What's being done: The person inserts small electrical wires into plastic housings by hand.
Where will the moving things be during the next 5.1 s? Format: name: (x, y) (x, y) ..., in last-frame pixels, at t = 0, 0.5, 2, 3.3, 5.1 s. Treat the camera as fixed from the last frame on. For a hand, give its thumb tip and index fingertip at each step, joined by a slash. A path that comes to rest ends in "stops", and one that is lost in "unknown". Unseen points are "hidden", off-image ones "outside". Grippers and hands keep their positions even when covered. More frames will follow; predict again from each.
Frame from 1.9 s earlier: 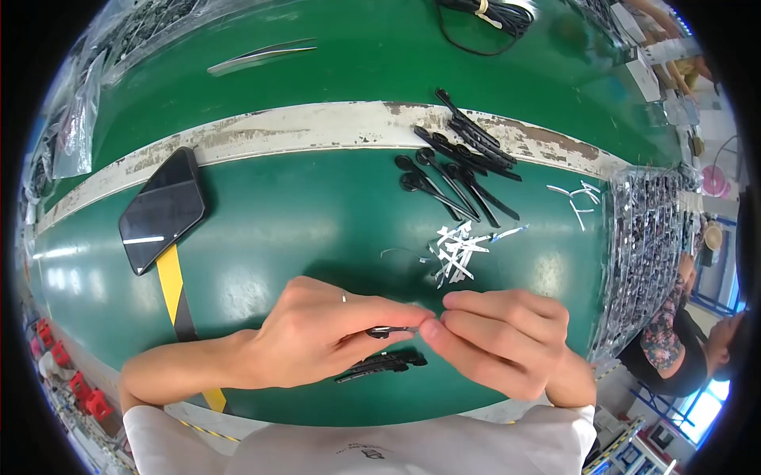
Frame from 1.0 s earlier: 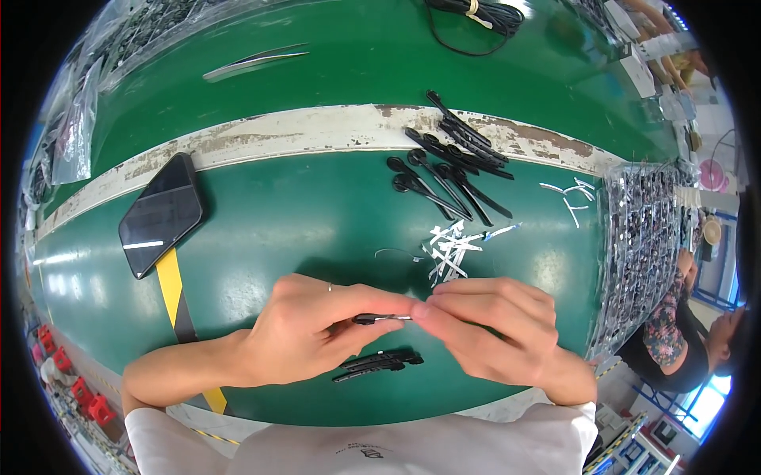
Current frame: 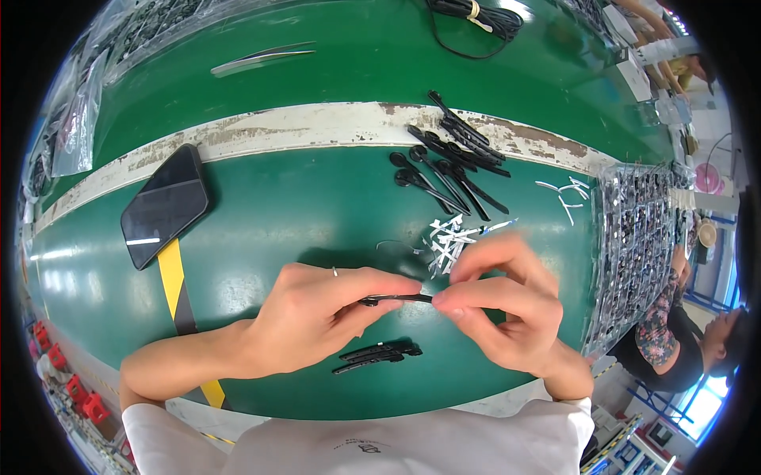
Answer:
thin gray strip: (407, 297) (411, 307) (407, 293) (543, 210) (543, 210)
thin gray strip: hidden hidden hidden (574, 187) (415, 313)
left hand: (388, 304)/(407, 287) (392, 306)/(409, 286) (388, 308)/(400, 289) (384, 307)/(400, 295) (392, 318)/(411, 305)
right hand: (445, 299)/(439, 288) (431, 318)/(423, 300) (432, 293)/(434, 285) (571, 190)/(576, 184) (429, 317)/(438, 284)

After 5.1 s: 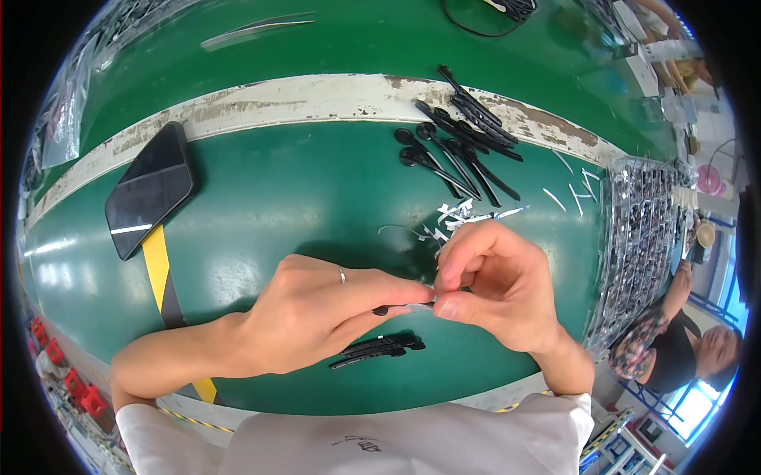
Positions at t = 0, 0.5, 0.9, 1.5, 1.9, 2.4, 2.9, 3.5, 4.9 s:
black plastic housing arm: (405, 305) (407, 309) (407, 309) (402, 311) (394, 312) (391, 309) (387, 310) (385, 306) (406, 313)
thin gray strip: (420, 306) (418, 308) (418, 308) (412, 310) (405, 310) (402, 308) (397, 308) (414, 310) (417, 313)
left hand: (394, 311)/(416, 297) (393, 311)/(418, 298) (382, 311)/(418, 292) (382, 316)/(416, 289) (389, 316)/(413, 292) (388, 313)/(408, 290) (384, 309)/(406, 288) (383, 305)/(404, 291) (379, 314)/(406, 295)
right hand: (435, 311)/(446, 275) (431, 311)/(443, 278) (433, 306)/(441, 282) (427, 312)/(437, 285) (425, 307)/(435, 284) (420, 302)/(434, 286) (418, 308)/(429, 284) (451, 287)/(448, 271) (433, 322)/(434, 300)

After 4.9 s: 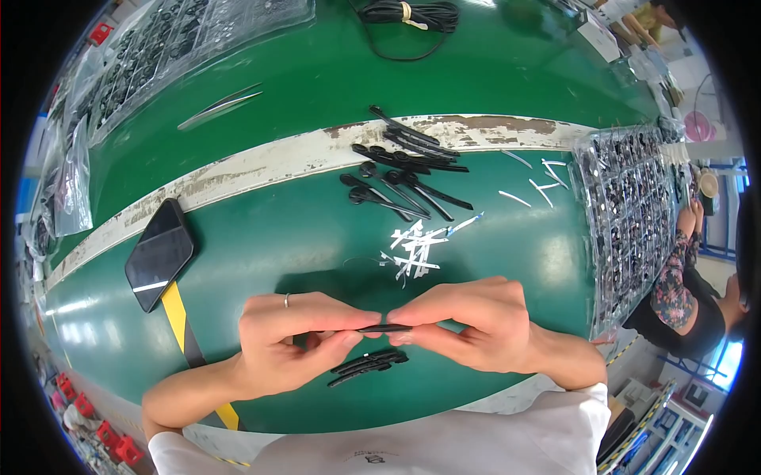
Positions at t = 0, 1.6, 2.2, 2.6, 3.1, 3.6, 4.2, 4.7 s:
black plastic housing arm: (375, 329) (339, 300) (350, 293) (372, 304) (377, 311) (378, 311) (392, 313) (369, 304)
left hand: (354, 332)/(371, 313) (335, 302)/(333, 303) (350, 301)/(341, 312) (366, 317)/(364, 321) (370, 322)/(372, 326) (373, 322)/(372, 328) (387, 329)/(377, 328) (374, 321)/(369, 321)
right hand: (403, 335)/(397, 315) (369, 302)/(364, 305) (370, 301)/(376, 292) (391, 309)/(383, 296) (534, 202)/(535, 190) (515, 199)/(523, 192) (492, 143)/(497, 139) (384, 304)/(370, 293)

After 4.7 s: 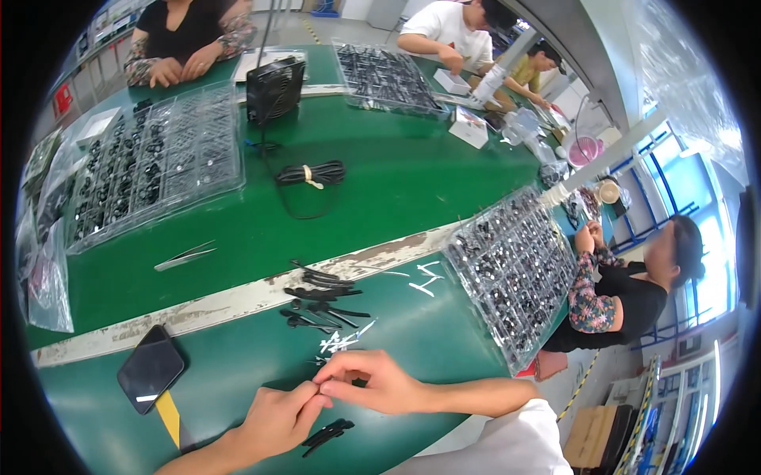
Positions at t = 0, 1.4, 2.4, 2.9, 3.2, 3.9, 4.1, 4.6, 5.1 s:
black plastic housing arm: (319, 391) (331, 389) (339, 390) stops
left hand: (326, 402)/(323, 404) (332, 402)/(319, 413) (347, 422)/(327, 404) stops
right hand: (328, 388)/(318, 383) (348, 377)/(323, 384) (346, 368)/(331, 385) (346, 370)/(333, 389) (343, 367)/(328, 386) (341, 370)/(330, 389) (344, 371)/(332, 390) (350, 369)/(332, 385) (348, 375)/(332, 392)

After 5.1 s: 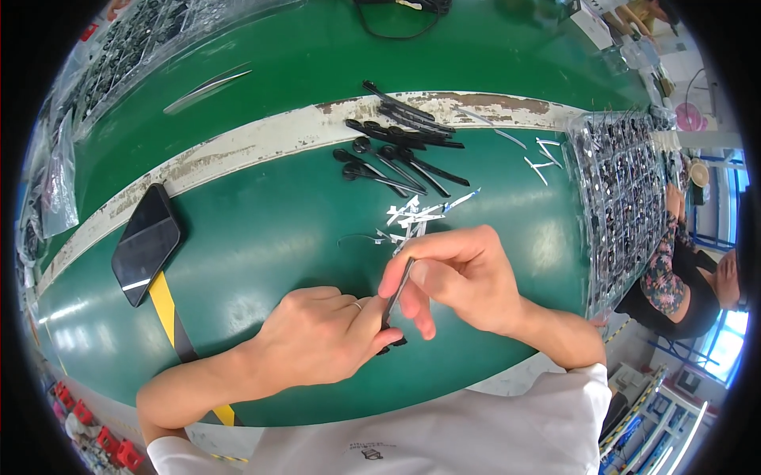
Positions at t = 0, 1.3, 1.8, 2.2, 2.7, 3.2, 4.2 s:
left hand: (392, 334)/(364, 324) (390, 336)/(368, 314) (369, 332)/(369, 316) (380, 322)/(377, 301) (381, 328)/(357, 332) stops
right hand: (417, 269)/(388, 293) (423, 279)/(388, 298) (418, 275)/(382, 289) (406, 287)/(393, 287) (400, 310)/(388, 304) (405, 310)/(390, 304) (408, 302)/(392, 306)

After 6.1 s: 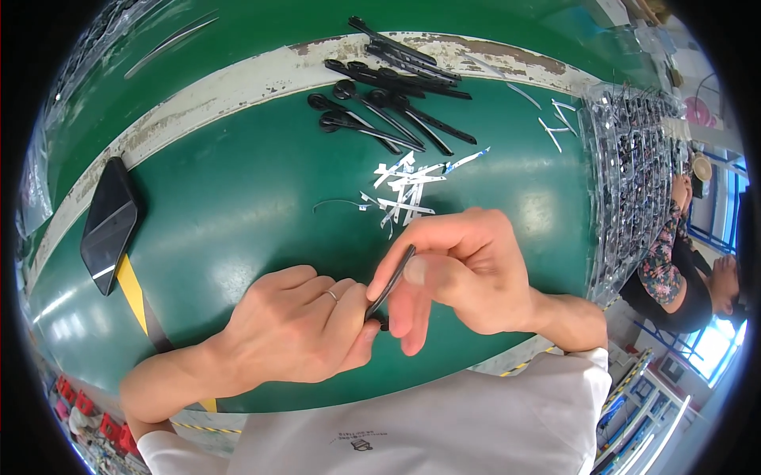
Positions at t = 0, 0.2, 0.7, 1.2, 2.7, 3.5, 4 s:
black plastic housing arm: (384, 292) (384, 293) (378, 295) (375, 296) (407, 300) (417, 293) (416, 286)
thin gray strip: (394, 278) (393, 279) (387, 280) (384, 282) (420, 287) (432, 279) (430, 274)
left hand: (365, 315)/(340, 313) (365, 317)/(338, 313) (362, 315)/(336, 312) (356, 318)/(335, 315) (381, 319)/(339, 325) (372, 318)/(340, 324) (371, 321)/(349, 321)
right hand: (424, 266)/(380, 290) (425, 265)/(379, 290) (420, 260)/(379, 290) (421, 262)/(377, 293) (405, 309)/(400, 301) (413, 305)/(411, 293) (405, 307)/(396, 290)

